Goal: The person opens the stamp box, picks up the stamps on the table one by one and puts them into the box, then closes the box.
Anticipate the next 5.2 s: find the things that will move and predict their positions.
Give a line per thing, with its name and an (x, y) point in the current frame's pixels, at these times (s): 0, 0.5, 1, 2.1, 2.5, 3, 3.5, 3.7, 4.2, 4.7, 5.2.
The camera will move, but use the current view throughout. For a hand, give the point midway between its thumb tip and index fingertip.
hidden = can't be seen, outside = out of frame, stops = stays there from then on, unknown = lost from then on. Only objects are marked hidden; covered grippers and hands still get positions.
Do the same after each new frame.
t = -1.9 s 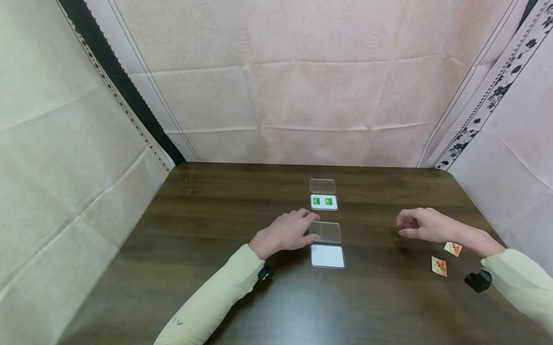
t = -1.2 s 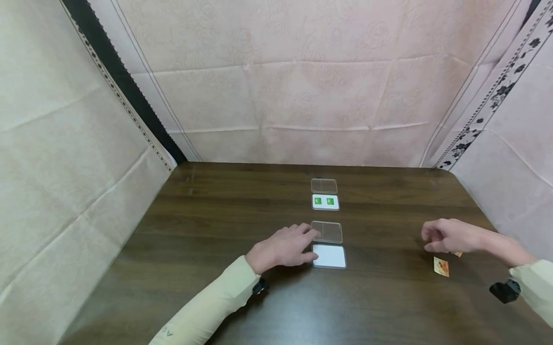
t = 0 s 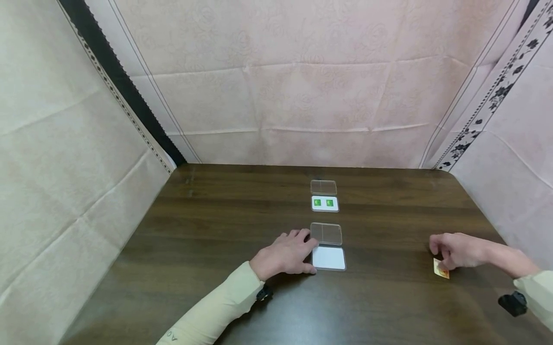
yellow-orange stamp: (441, 269) (441, 269) (441, 269) (432, 261) (427, 259) (417, 257) (401, 254) (394, 253) (379, 251) (365, 251) (351, 254)
right hand: (435, 263) (438, 264) (438, 264) (431, 259) (425, 256) (415, 255) (398, 252) (390, 252) (375, 251) (362, 250) (348, 253)

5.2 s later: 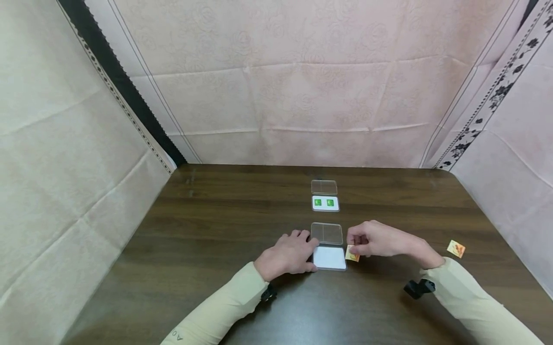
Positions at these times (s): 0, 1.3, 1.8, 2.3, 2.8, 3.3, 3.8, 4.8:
yellow-orange stamp: (353, 254) (337, 257) stops
right hand: (349, 253) (333, 256) (333, 256) (332, 256) (332, 258) (337, 254) (348, 246) (383, 237)

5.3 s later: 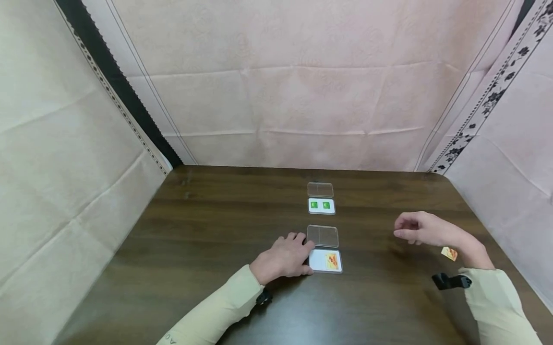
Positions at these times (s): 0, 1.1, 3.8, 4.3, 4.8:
right hand: (395, 232) (425, 231) unknown

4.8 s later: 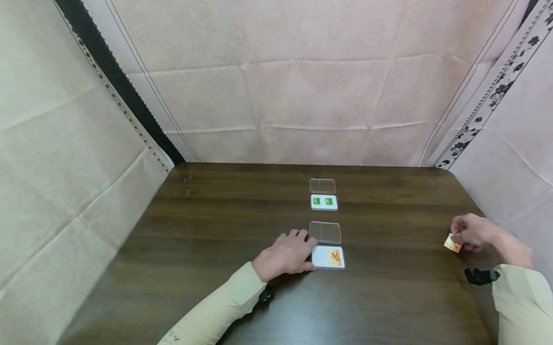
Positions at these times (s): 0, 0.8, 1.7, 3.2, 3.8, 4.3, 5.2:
yellow-orange stamp: (453, 243) (439, 236) (422, 231) (385, 230) (366, 226) (351, 233) (336, 244)
right hand: (451, 239) (437, 232) (421, 227) (383, 227) (364, 223) (348, 230) (334, 240)

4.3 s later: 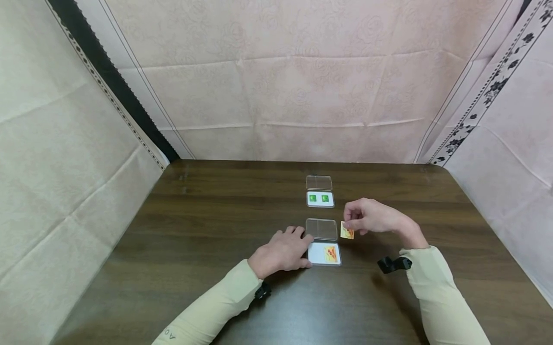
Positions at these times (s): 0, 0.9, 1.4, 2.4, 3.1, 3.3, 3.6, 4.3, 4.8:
yellow-orange stamp: (347, 230) (332, 241) (328, 248) (319, 253) stops
left hand: (310, 254) (310, 254) (310, 253) (310, 253) (309, 253) (309, 253) (309, 254) (309, 253) (308, 238)
right hand: (345, 227) (330, 237) (326, 243) (318, 249) (317, 248) (317, 248) (316, 248) (320, 245) (326, 241)

